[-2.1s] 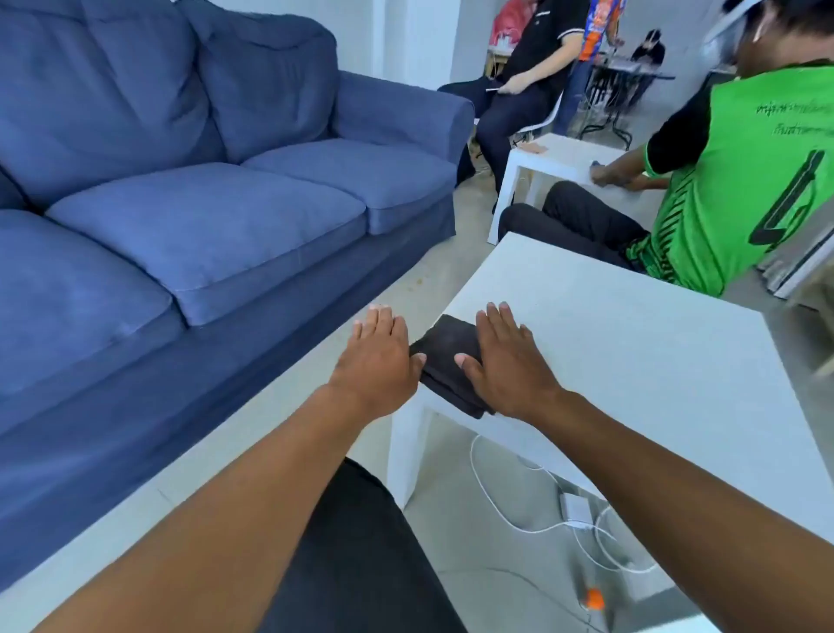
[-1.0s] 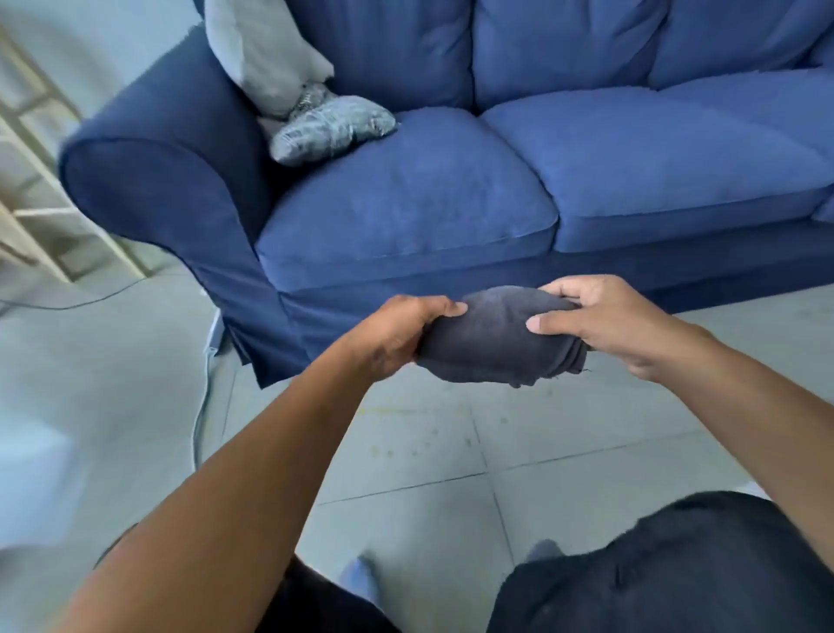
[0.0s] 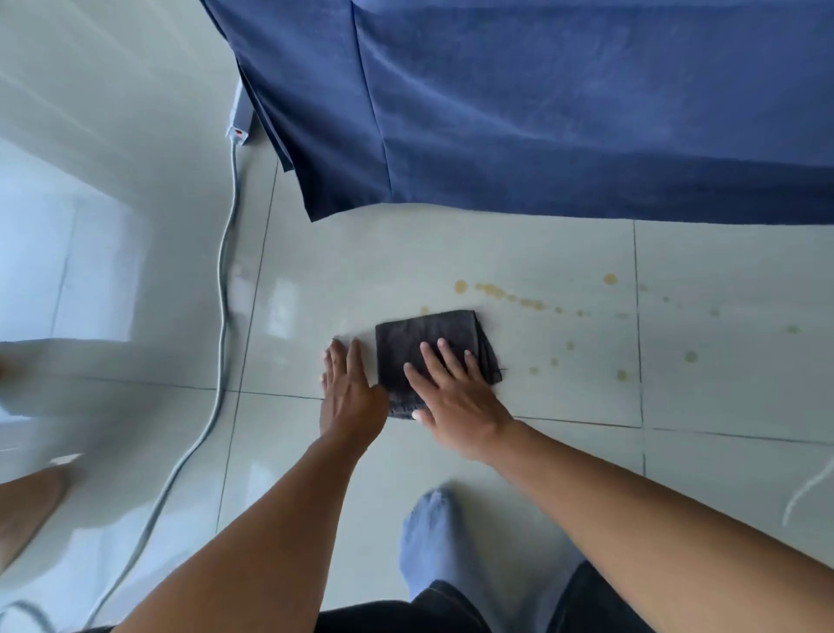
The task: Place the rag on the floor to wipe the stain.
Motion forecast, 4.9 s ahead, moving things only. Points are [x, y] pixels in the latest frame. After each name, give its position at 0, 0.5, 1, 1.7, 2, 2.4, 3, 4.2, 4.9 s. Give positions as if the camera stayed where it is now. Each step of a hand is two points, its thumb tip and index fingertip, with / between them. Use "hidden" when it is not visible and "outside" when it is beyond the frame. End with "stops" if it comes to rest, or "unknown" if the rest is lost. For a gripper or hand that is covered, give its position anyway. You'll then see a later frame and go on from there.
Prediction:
dark gray folded rag: [434, 359] [435, 299] [434, 291] [467, 340] [468, 344] [467, 306] [495, 336] [500, 358] [500, 358]
left hand: [376, 387]/[350, 341] [387, 368]/[364, 327] [392, 368]/[371, 323] [399, 372]/[372, 321] [400, 371]/[372, 321] [398, 372]/[373, 321] [397, 377]/[372, 320] [427, 410]/[393, 355] [433, 397]/[403, 345]
right hand: [418, 407]/[411, 360] [403, 316]/[397, 279] [410, 323]/[405, 284] [453, 382]/[440, 344] [445, 386]/[441, 339] [444, 340]/[443, 292] [469, 381]/[471, 335] unknown

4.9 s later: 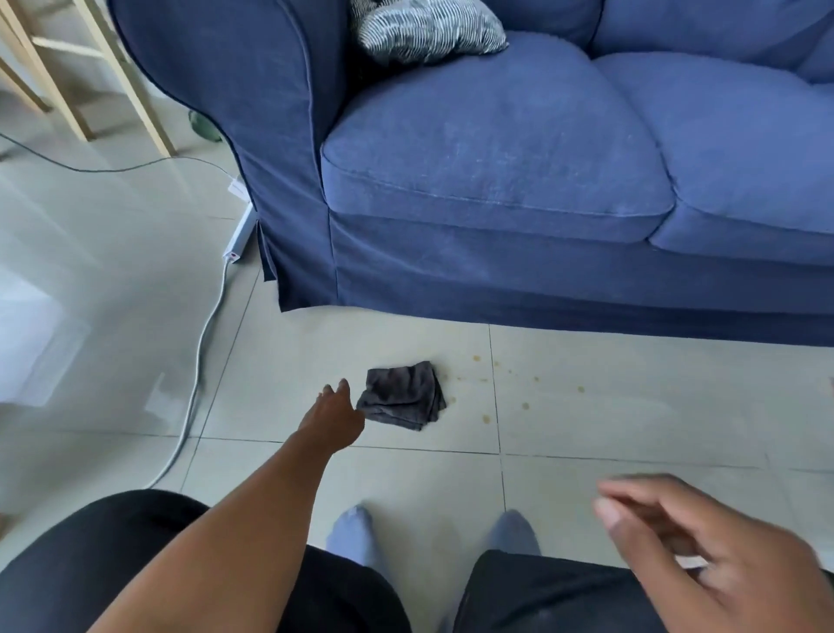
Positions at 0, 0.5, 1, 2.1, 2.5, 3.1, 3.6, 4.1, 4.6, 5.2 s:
dark gray folded rag: [401, 395] [405, 385] [437, 359] [507, 363] [562, 406] [534, 397] [490, 403] [438, 368] [454, 347] [478, 354]
left hand: [357, 410]/[340, 382] [362, 399]/[346, 370] [376, 409]/[354, 368] [404, 413]/[400, 361] [427, 415]/[425, 361] [414, 411]/[409, 355] [407, 405]/[391, 351] [387, 411]/[375, 351] [381, 411]/[360, 355] [356, 410]/[356, 355]
right hand: [584, 485]/[583, 498] [387, 416]/[392, 394] [415, 381]/[419, 357] [479, 378]/[487, 357] [543, 415]/[555, 398] [520, 411]/[525, 392] [479, 433]/[478, 408] [422, 398]/[421, 380] [423, 358]/[428, 340] [443, 359]/[455, 339]

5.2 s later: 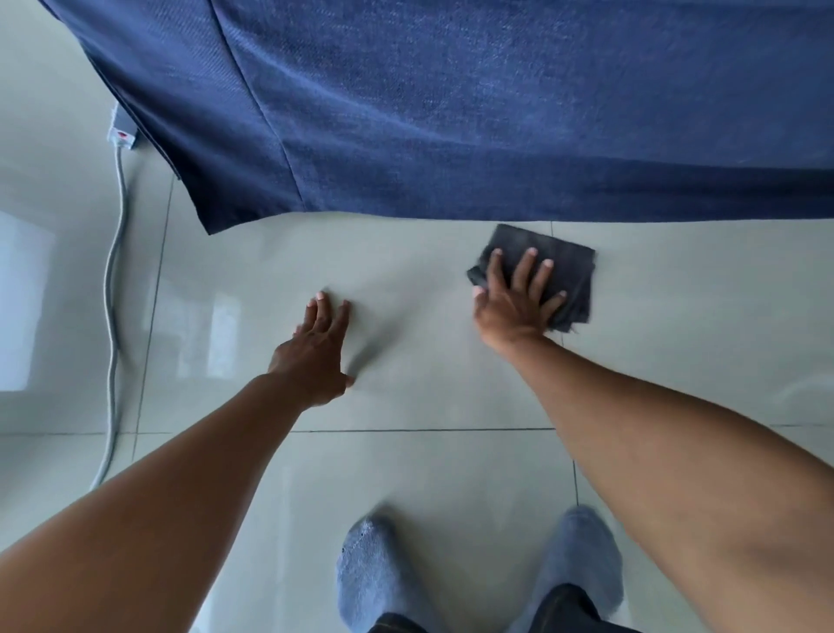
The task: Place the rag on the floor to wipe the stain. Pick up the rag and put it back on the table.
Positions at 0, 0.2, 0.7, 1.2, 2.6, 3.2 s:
dark gray folded rag: [537, 275] [432, 291] [543, 278] [497, 364] outside hidden
left hand: [353, 376]/[343, 294] [351, 376]/[342, 294] [350, 377]/[338, 295] [353, 378]/[340, 294] outside unknown
right hand: [479, 286]/[497, 251] [394, 335]/[390, 296] [486, 285]/[498, 256] [474, 416]/[462, 373] outside unknown

